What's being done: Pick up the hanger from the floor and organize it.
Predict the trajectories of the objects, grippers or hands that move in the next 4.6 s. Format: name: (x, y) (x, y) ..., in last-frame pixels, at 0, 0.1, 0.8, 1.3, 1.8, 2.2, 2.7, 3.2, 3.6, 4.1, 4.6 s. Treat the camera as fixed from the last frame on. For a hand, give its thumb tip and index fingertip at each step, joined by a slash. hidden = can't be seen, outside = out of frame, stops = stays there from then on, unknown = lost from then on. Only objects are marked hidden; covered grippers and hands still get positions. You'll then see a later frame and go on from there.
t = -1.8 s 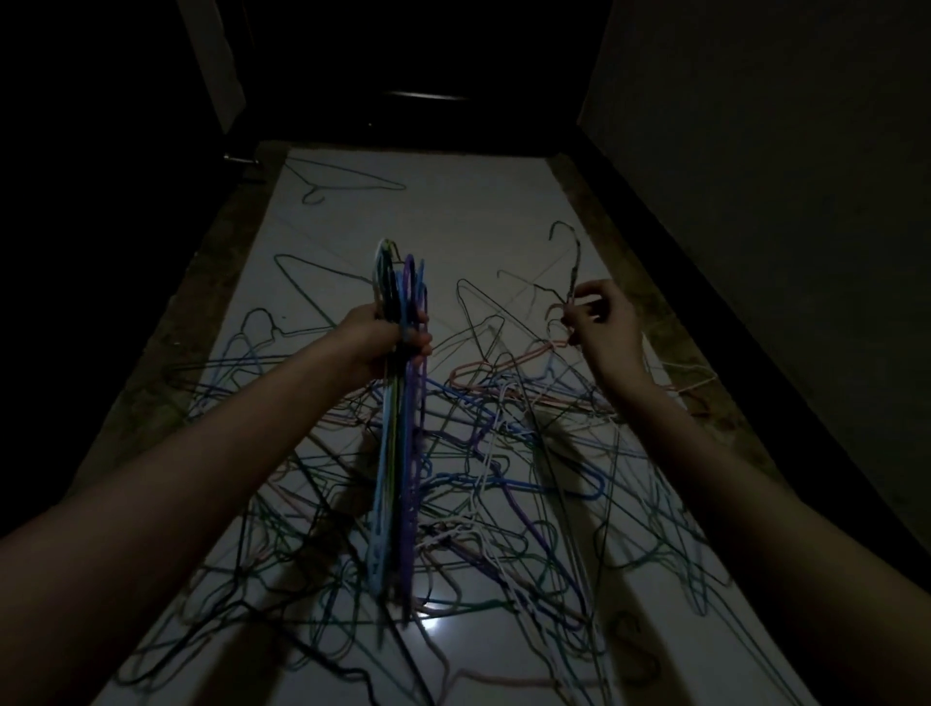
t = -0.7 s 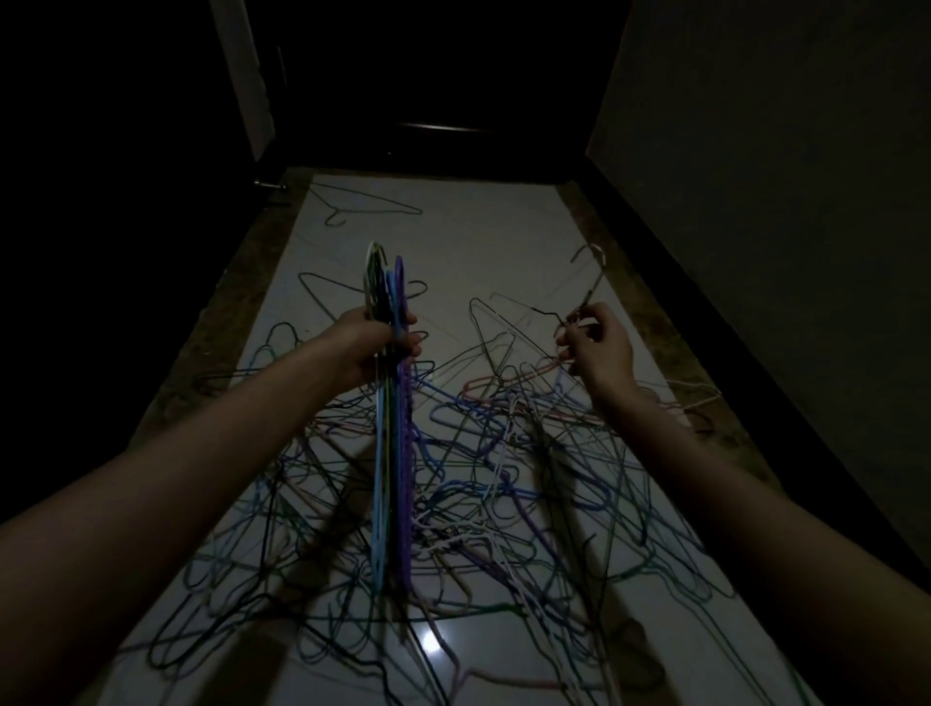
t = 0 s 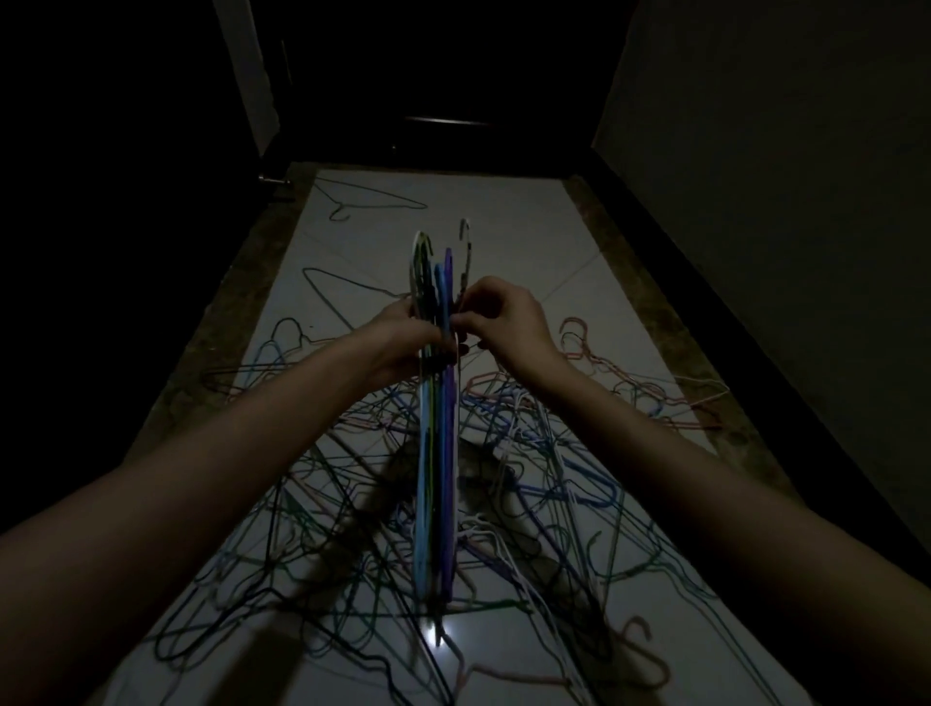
bunch of colored hangers: (435, 408) (433, 408) (433, 424) (440, 428) (437, 430) (440, 430) (439, 429) (446, 431) (417, 433) (394, 437) (378, 436)
pale pink wire hanger: (460, 393) (462, 400) (451, 424) (457, 431) (453, 433) (458, 430) (457, 428) (465, 431) (432, 440) hidden hidden
dark gray wire hanger: hidden hidden hidden (563, 512) (573, 506) (576, 437) (470, 421) (477, 431) hidden hidden hidden
black wire hanger: hidden hidden hidden hidden hidden hidden hidden hidden hidden (504, 505) (518, 491)
purple hanger: (448, 415) (446, 415) (445, 431) (449, 435) (446, 437) (451, 437) (449, 436) (457, 438) (426, 440) (404, 444) (387, 444)
left hand: (453, 352)/(456, 314) (455, 344)/(462, 313) (454, 360)/(452, 333) (467, 366)/(463, 343) (461, 368)/(461, 344) (459, 369)/(463, 341) (453, 367)/(453, 334) (470, 366)/(463, 339) (439, 373)/(440, 353) (420, 382)/(426, 360) (404, 380)/(406, 357)
right hand: (454, 315)/(458, 309) (454, 314)/(460, 306) (530, 424)/(528, 415) (565, 499)/(551, 478) (580, 469)/(570, 467) (571, 364)/(568, 360) (460, 339)/(454, 324) (466, 342)/(464, 340) (484, 437)/(481, 430) (480, 503)/(476, 484) (500, 460)/(497, 452)

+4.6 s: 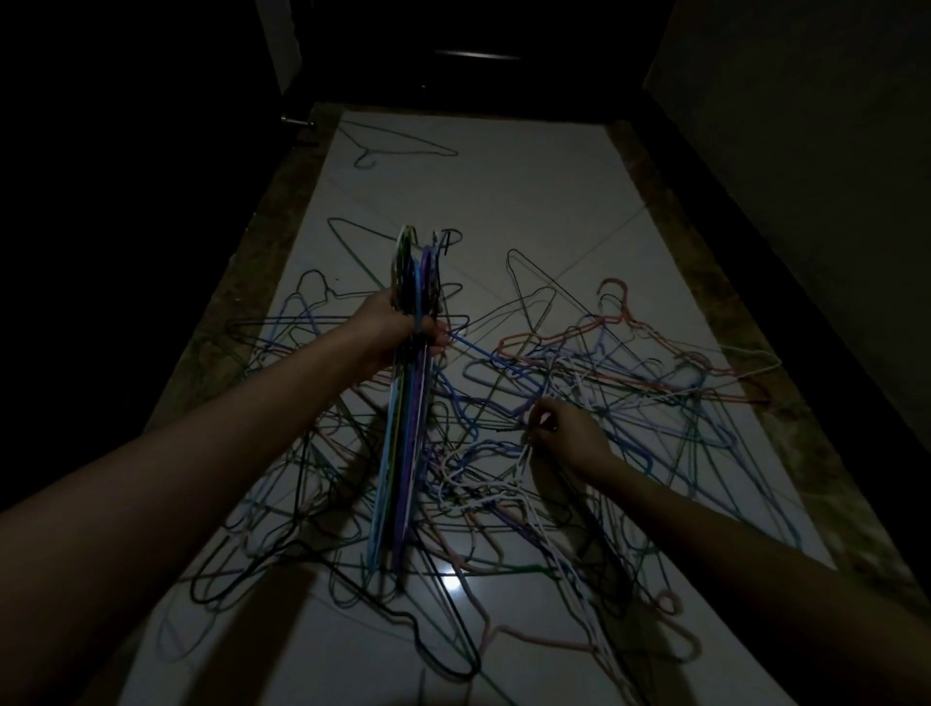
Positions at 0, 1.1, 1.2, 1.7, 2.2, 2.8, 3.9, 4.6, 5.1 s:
bunch of colored hangers: (409, 396) (404, 371) (405, 369) (399, 365) (402, 368) (397, 368) (439, 360) (442, 351) (422, 304)
black wire hanger: (550, 459) (580, 347) (583, 341) (596, 328) (608, 384) (598, 381) (476, 358) (466, 351) hidden
purple hanger: (417, 405) (414, 379) (415, 378) (409, 373) (412, 376) (407, 376) (447, 370) (451, 359) (433, 299)
left hand: (437, 339)/(440, 314) (434, 308)/(441, 282) (435, 306)/(439, 279) (433, 299)/(439, 271) (434, 304)/(443, 275) (431, 308)/(437, 281) (477, 298)/(471, 270) (475, 287)/(464, 250) (435, 257)/(423, 247)
right hand: (532, 426)/(529, 418) (598, 273)/(585, 267) (601, 264)/(588, 259) (618, 238)/(605, 236) (625, 327)/(616, 326) (608, 314)/(597, 314) (483, 270)/(473, 245) (470, 258)/(472, 240) (427, 348)/(447, 299)

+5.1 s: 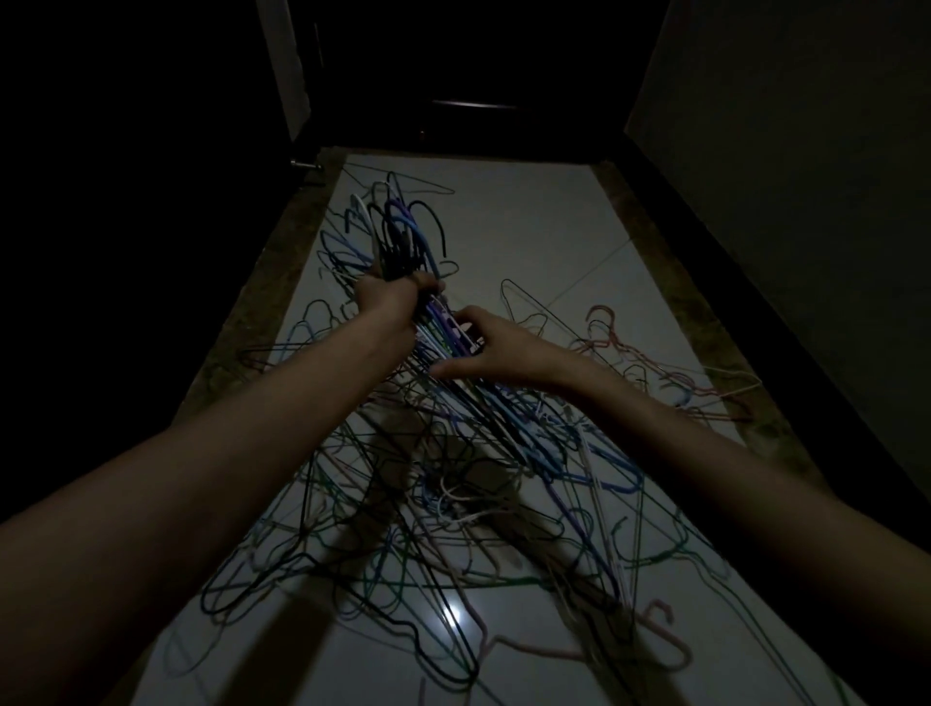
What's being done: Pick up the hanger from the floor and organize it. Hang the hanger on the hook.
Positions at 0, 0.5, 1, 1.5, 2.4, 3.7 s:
bunch of colored hangers: (422, 328) (428, 322) (425, 317) (400, 268) hidden hidden
purple hanger: (432, 323) (438, 319) (433, 317) (411, 265) hidden hidden
left hand: (433, 286)/(422, 277) (441, 274)/(433, 254) (444, 282)/(431, 248) (417, 229)/(406, 182) unknown
right hand: (426, 367)/(444, 324) (450, 349)/(450, 312) (464, 339)/(455, 307) (457, 284)/(452, 258) unknown

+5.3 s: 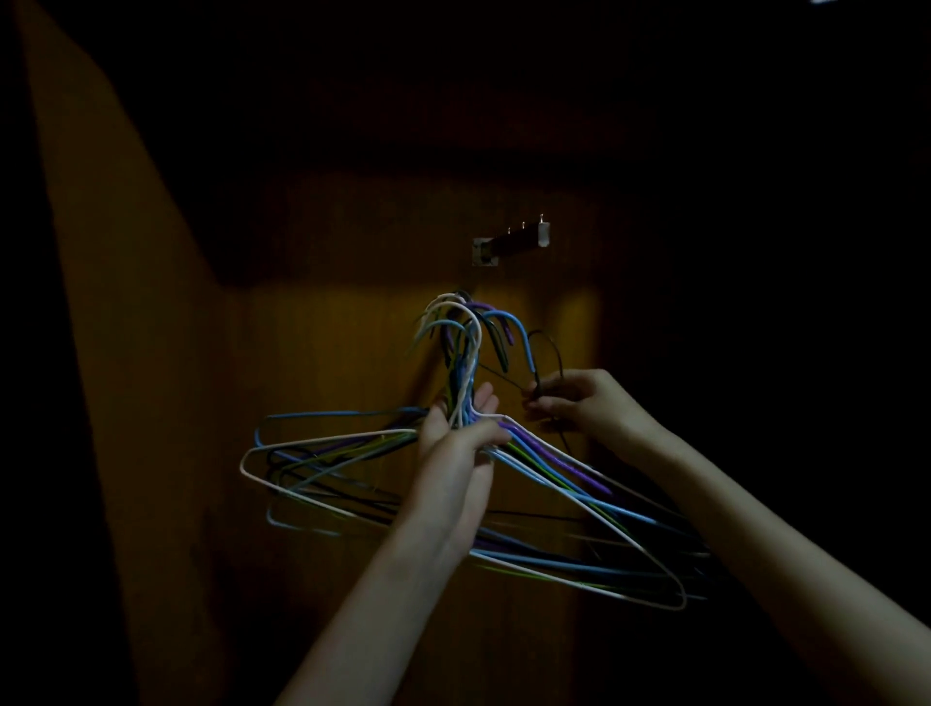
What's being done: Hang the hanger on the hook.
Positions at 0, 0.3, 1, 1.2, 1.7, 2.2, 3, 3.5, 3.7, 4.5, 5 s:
bunch of colored hangers: hidden (457, 505) (454, 550) (469, 547) (449, 475) (457, 419) (449, 387) (444, 403) (444, 420) (449, 454) (437, 456)
dark gray wire hanger: hidden hidden hidden hidden hidden hidden hidden hidden hidden (484, 424) (506, 402)
black wire hanger: (531, 451) (533, 469) (494, 518) (491, 520) (494, 441) (535, 329) (481, 331) (484, 341) stops
purple hanger: hidden (469, 497) (465, 539) (480, 534) (464, 468) (466, 410) (456, 376) (451, 393) (454, 410) (459, 442) (449, 442)
right hand: (538, 401)/(522, 394) (538, 418)/(533, 401) (507, 403)/(505, 407) (504, 413)/(504, 415) (591, 420)/(594, 417) (619, 327)/(617, 321) (542, 323)/(541, 321) (545, 332)/(542, 320) (531, 348)/(520, 344) (502, 391)/(498, 400) (545, 374)/(537, 375)

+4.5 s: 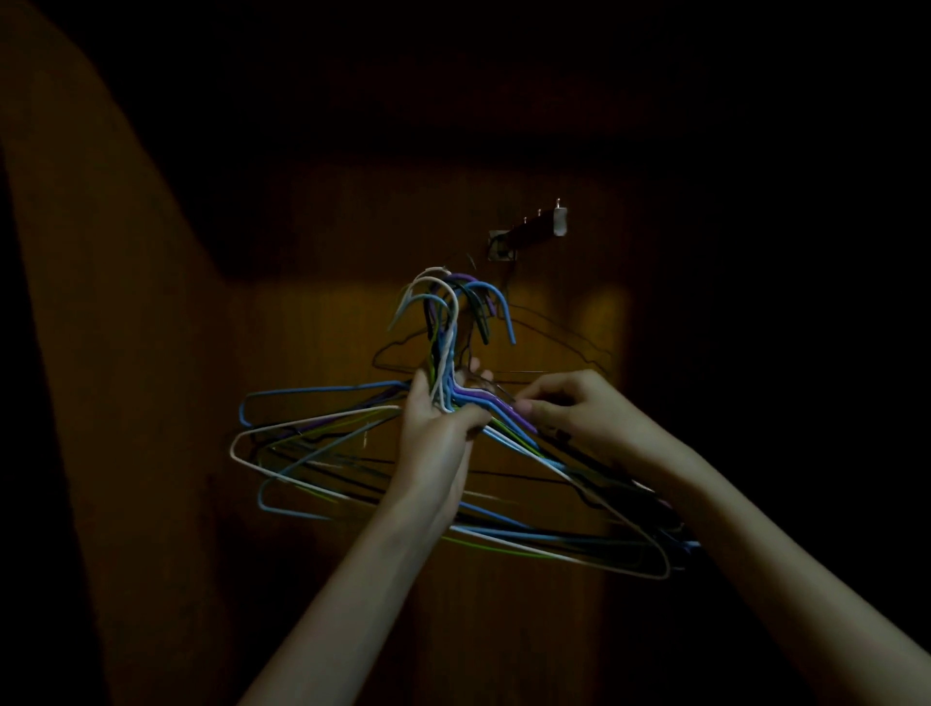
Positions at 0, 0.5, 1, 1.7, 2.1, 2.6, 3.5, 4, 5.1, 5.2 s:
bunch of colored hangers: (448, 469) (434, 470) (430, 439) (440, 409) (436, 389) (438, 396) (453, 447) (438, 452) (447, 417) (447, 414)
pale pink wire hanger: hidden hidden hidden hidden hidden hidden (475, 418) (501, 410) (534, 345) (523, 345)
dark gray wire hanger: (487, 437) (514, 411) (571, 387) (538, 334) (511, 341) (508, 340) stops
purple hanger: (460, 456) (448, 455) (444, 427) (452, 398) (447, 379) (450, 387) (463, 435) (452, 441) (459, 408) (459, 405)
left hand: (484, 414)/(441, 357) (466, 414)/(424, 353) (458, 388)/(413, 334) (466, 362)/(430, 312) (459, 346)/(422, 301) (461, 354)/(417, 313) (487, 398)/(436, 347) (469, 403)/(427, 349) (470, 372)/(428, 322) (471, 369)/(430, 318)
right hand: (510, 399)/(504, 409) (560, 380)/(551, 382) (619, 357)/(616, 351) (569, 301)/(567, 296) (537, 310)/(534, 307) (541, 325)/(541, 316) (506, 377)/(495, 381) (553, 366)/(540, 365) (599, 330)/(600, 326) (586, 328)/(586, 326)

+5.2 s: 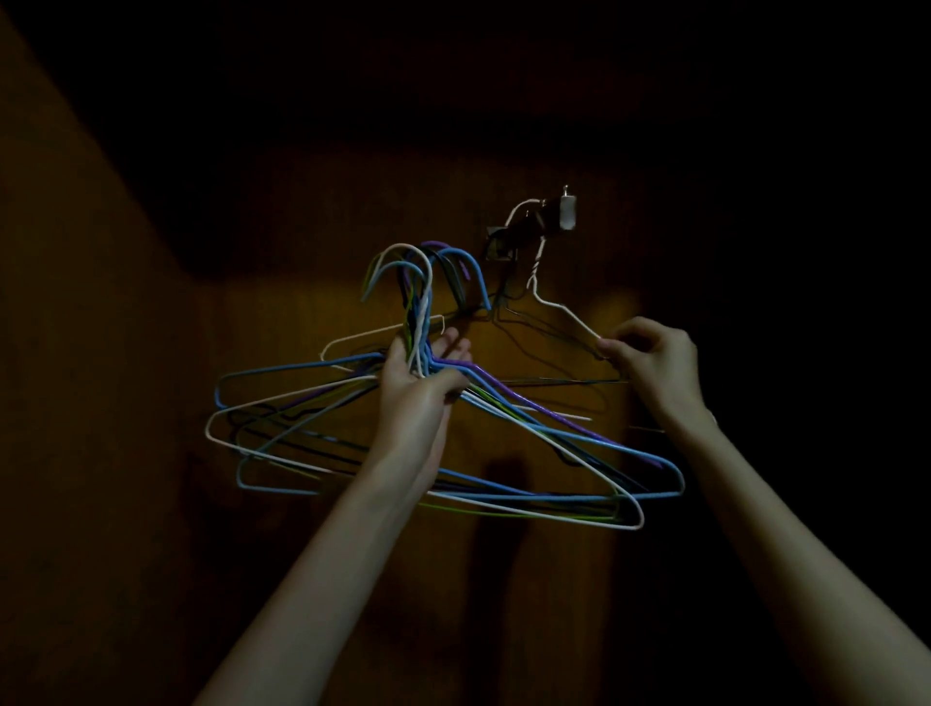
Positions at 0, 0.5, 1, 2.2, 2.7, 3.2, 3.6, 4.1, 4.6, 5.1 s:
bunch of colored hangers: (432, 437) (429, 421) (432, 421) (422, 508) (460, 558) (435, 615) (405, 693) outside (393, 645) (410, 527)
pale pink wire hanger: (524, 357) (507, 350) (499, 352) stops
purple hanger: (447, 426) (444, 411) (445, 413) (453, 442) (509, 509) (542, 546) (556, 674) (504, 649) (462, 605) (500, 438)
left hand: (461, 384)/(416, 323) (456, 370)/(414, 312) (459, 372)/(413, 318) (467, 442)/(402, 368) (509, 485)/(438, 400) (499, 532)/(422, 428) (491, 600)/(401, 462) (473, 655)/(381, 487) (456, 554)/(373, 444) (468, 457)/(395, 371)
right hand: (596, 338)/(596, 336) (564, 333)/(564, 331) (556, 339)/(555, 332) (533, 395)/(524, 397) (539, 423)/(528, 406) (561, 459)/(541, 453) (555, 536)/(558, 522) (523, 483)/(524, 487) (533, 557)/(557, 531) (642, 434)/(652, 432)

